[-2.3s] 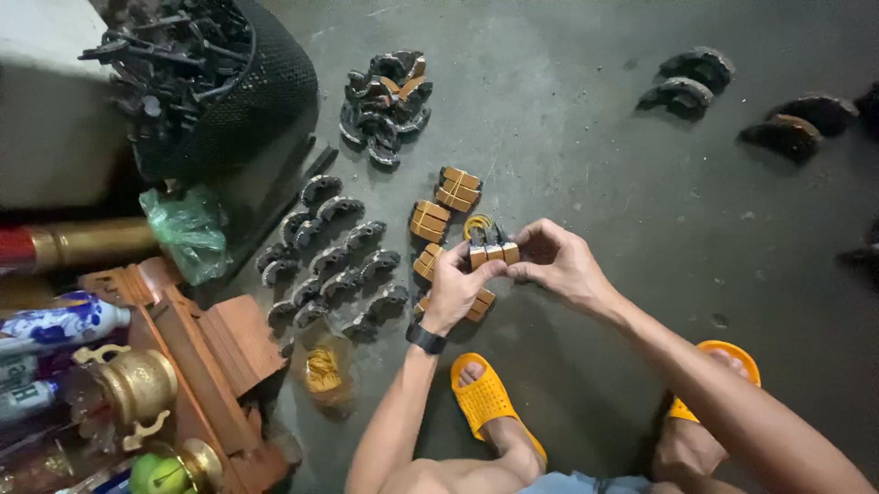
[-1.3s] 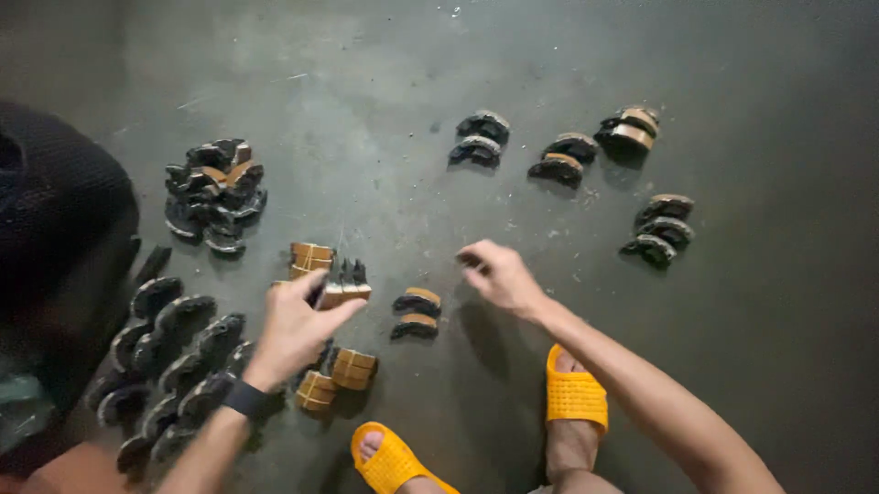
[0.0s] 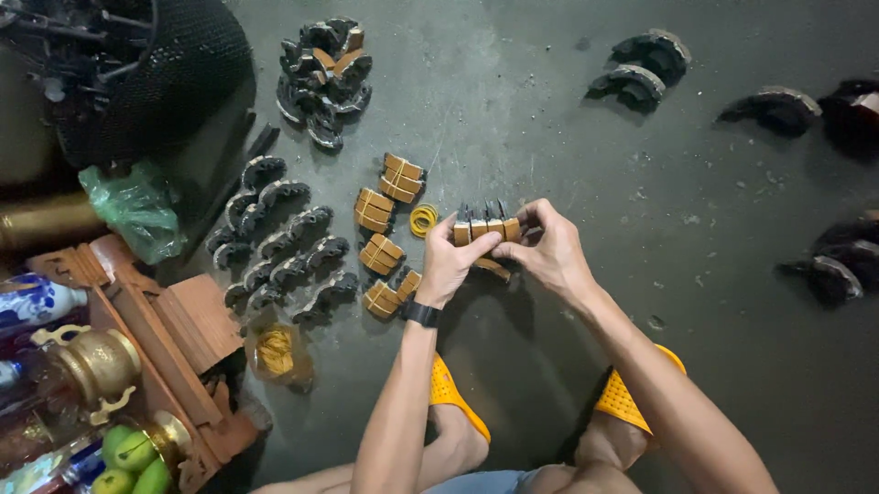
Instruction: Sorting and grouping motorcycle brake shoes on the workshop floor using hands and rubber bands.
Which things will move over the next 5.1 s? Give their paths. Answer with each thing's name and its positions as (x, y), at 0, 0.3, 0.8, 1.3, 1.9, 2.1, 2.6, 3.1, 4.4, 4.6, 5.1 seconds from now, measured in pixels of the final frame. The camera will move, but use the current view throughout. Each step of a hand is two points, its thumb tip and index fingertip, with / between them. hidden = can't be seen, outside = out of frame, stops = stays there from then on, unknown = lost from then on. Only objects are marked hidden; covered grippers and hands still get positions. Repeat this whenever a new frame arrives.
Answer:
stack of brake shoes: (479, 231) (482, 231) (492, 193) (505, 213) (494, 217) (495, 215) (500, 219) (500, 220) (493, 216) stops
curved brake shoe: (512, 229) (514, 230) (543, 201) hidden hidden hidden hidden hidden hidden hidden hidden
curved brake shoe: (775, 107) (775, 107) (775, 107) (775, 107) (725, 162) (691, 181) (534, 215) (535, 219) (570, 162) stops
curved brake shoe: (628, 84) (628, 84) (628, 84) (628, 84) (628, 84) (628, 84) (628, 84) (628, 84) (528, 212) (525, 213) (521, 220)
curved brake shoe: (652, 51) (652, 51) (652, 51) (652, 51) (652, 51) (652, 51) (652, 51) (652, 51) (652, 51) (652, 51) (618, 63)
left hand: (493, 236)/(488, 222) (498, 238)/(492, 223) (517, 197)/(505, 192) (518, 221)/(507, 214) stops
right hand: (494, 250)/(522, 219) (496, 250)/(524, 220) (526, 213)/(553, 194) (517, 228)/(531, 199) (733, 177)/(741, 156) (678, 197)/(692, 179) (525, 237)/(539, 208) (527, 239)/(540, 212) (522, 228)/(540, 208) (519, 230)/(536, 211) (636, 77)/(633, 42)

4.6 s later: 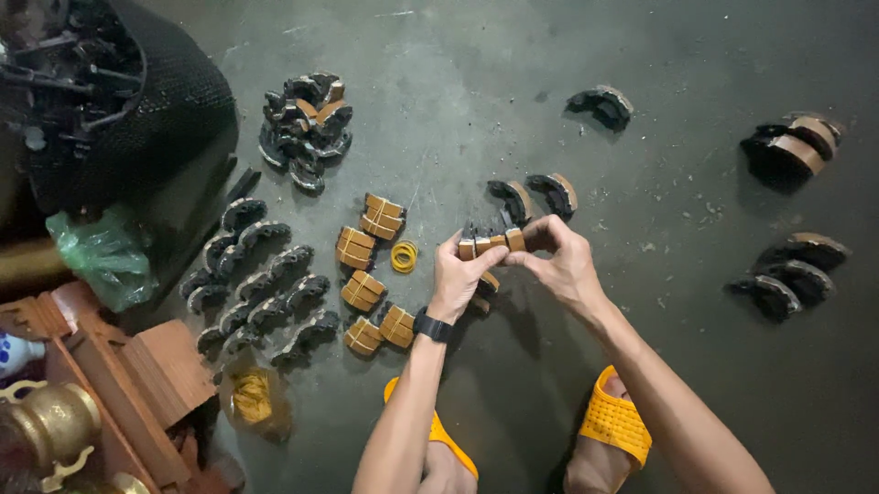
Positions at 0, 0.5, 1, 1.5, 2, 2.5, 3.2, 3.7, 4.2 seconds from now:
stack of brake shoes: (483, 246) (482, 248) (477, 244) (485, 250) (499, 245) (490, 240) (482, 251) (419, 305) (418, 306)
curved brake shoe: (515, 240) (512, 248) (508, 245) (514, 247) (587, 193) (608, 197) stops
curved brake shoe: (602, 104) (591, 103) (567, 207) (531, 246) (608, 193) (633, 191) stops
left hand: (501, 250)/(493, 239) (507, 251)/(495, 239) (501, 247)/(490, 232) (509, 256)/(498, 240) (526, 251)/(515, 239) (514, 237)/(506, 230) (470, 267)/(478, 246) (403, 322)/(422, 291) (379, 286)/(423, 287)
right hand: (511, 257)/(526, 238) (609, 116)/(605, 86) (546, 229)/(572, 201) (514, 267)/(541, 236) (578, 211)/(596, 183) (562, 232)/(564, 211) (508, 269)/(509, 243) (457, 321)/(451, 289) (448, 291)/(439, 282)

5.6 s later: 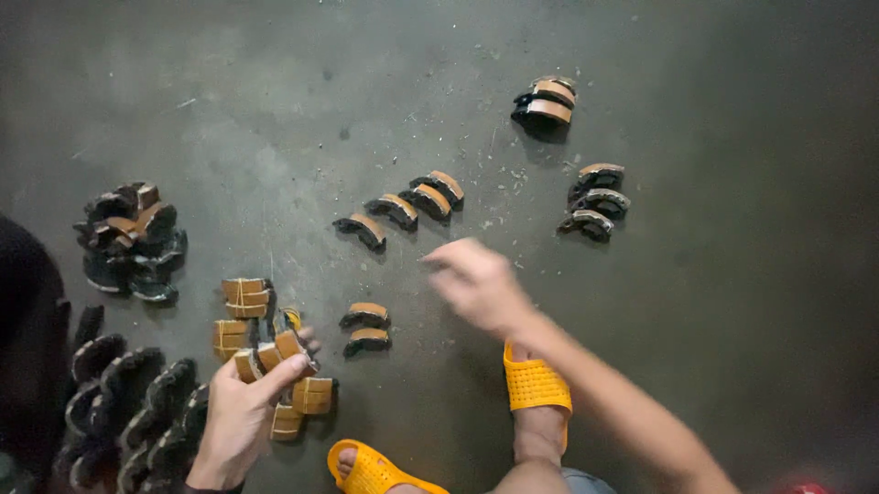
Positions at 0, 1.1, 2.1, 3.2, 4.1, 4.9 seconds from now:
stack of brake shoes: (269, 355) (403, 275) (394, 288) stops
curved brake shoe: (586, 224) (522, 251) (428, 276) (423, 277) (417, 279) (417, 282)
curved brake shoe: (602, 202) (602, 202) (602, 202) (599, 247) (433, 274) (431, 277)
left hand: (294, 359)/(297, 336) (425, 280)/(419, 260) (422, 288)/(411, 272) (415, 287)/(406, 270) (405, 290)/(396, 273) (398, 285)/(399, 276)
right hand: (438, 279)/(432, 259) (515, 265)/(534, 255) (432, 296)/(434, 273) (593, 259)/(607, 229) (438, 290)/(436, 264) (434, 271)/(430, 271)

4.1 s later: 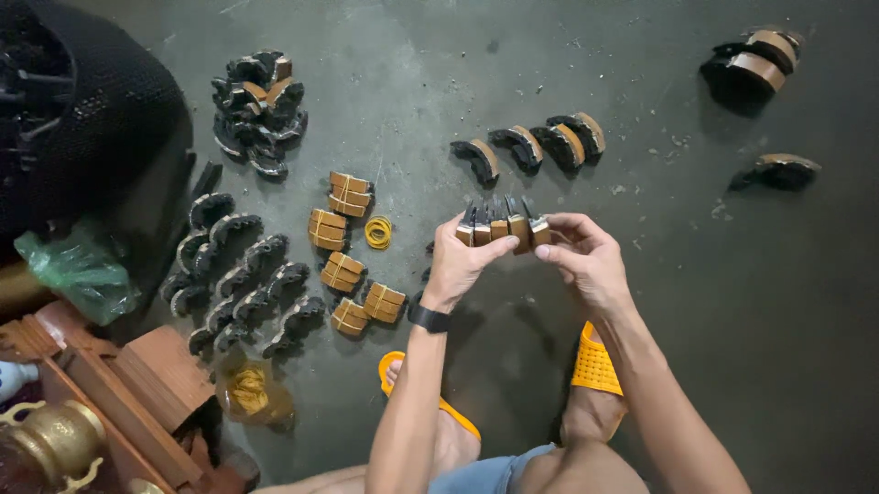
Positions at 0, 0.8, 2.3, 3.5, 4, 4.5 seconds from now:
stack of brake shoes: (490, 231) (491, 235) (449, 234) (300, 369) (297, 371) (293, 377)
curved brake shoe: (519, 231) (520, 234) (483, 229) (326, 351) (321, 354) (319, 361)
curved brake shoe: (540, 231) (537, 234) (495, 239) (307, 370) (300, 377) (294, 386)
left hand: (512, 242)/(507, 220) (507, 234)/(510, 224) (462, 218)/(470, 221) (261, 360)/(304, 345) (264, 360)/(303, 344) (268, 367)/(299, 347)
right hand: (542, 251)/(548, 222) (546, 229)/(539, 227) (510, 225)/(501, 204) (346, 327)/(339, 315) (346, 339)/(337, 315) (350, 354)/(336, 321)

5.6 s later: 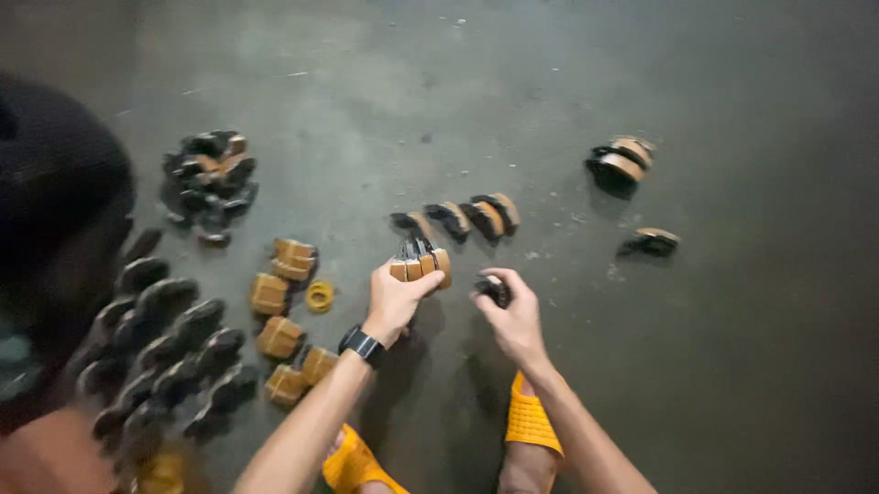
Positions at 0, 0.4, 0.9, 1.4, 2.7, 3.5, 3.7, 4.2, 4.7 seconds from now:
stack of brake shoes: (419, 265) (442, 251) (444, 249) (429, 252) (389, 275) (360, 238) (354, 251) (369, 291) (446, 272)
curved brake shoe: (441, 265) (454, 252) (462, 249) (443, 252) (403, 264) (392, 210) (397, 166) hidden hidden
curved brake shoe: (493, 290) (510, 226) stops
curved brake shoe: (650, 243) (625, 218) (496, 235) (460, 250) (418, 260) (410, 208) (419, 159) (451, 99) (451, 99)
left hand: (436, 277)/(421, 271) (462, 258)/(447, 252) (468, 253)/(464, 242) (453, 250)/(449, 247) (383, 255)/(390, 261) (366, 213)/(378, 222) (363, 236)/(380, 240) (375, 283)/(382, 273) (437, 310)/(450, 289)
right hand: (475, 296)/(482, 277) (644, 236)/(637, 198) (488, 252)/(503, 234) (494, 263)/(488, 241) (420, 242)/(416, 249) (387, 234)/(393, 189) (398, 184)/(399, 138) (403, 257)/(397, 234) (452, 290)/(452, 258)

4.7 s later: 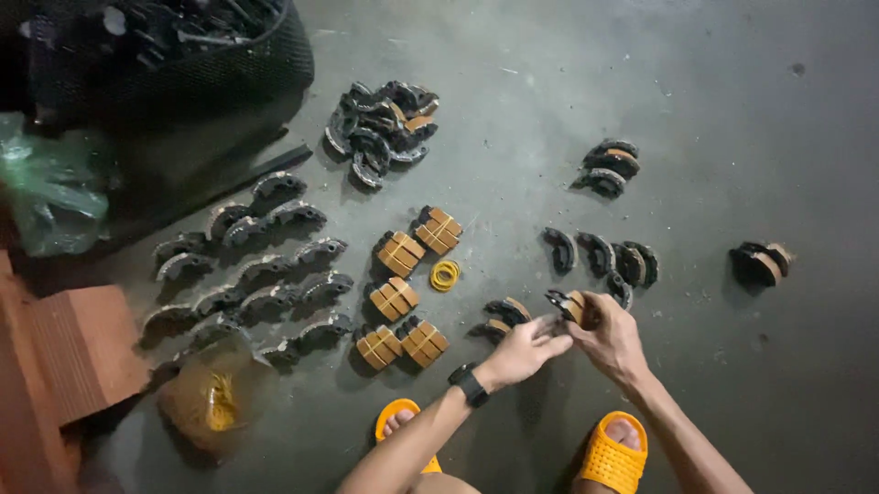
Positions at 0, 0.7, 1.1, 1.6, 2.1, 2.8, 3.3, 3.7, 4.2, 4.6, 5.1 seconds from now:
curved brake shoe: (560, 248) (560, 248) (560, 248) (560, 248) (560, 248) (592, 249) (551, 263) stops
small pile of brake shoes: (760, 262) (760, 262) (756, 252) (746, 233) (736, 226) stops
left hand: (563, 337)/(567, 322) (513, 320)/(521, 317) (520, 297)/(522, 298) (553, 296)/(552, 294) (479, 299)/(489, 298) (490, 329)/(499, 328) (484, 321)/(491, 317) (591, 339)/(571, 326) (557, 366)/(559, 356) (417, 257)/(421, 259) (443, 273)/(429, 241)
right hand: (565, 323)/(577, 295) (730, 300)/(762, 285) (762, 262)/(778, 235) (739, 251)/(772, 221) (613, 271)/(615, 251) (602, 264)/(615, 246) (613, 269)/(612, 255) (694, 356)/(692, 343) (643, 360)/(639, 352) (634, 349)/(626, 336) (481, 277)/(482, 234)

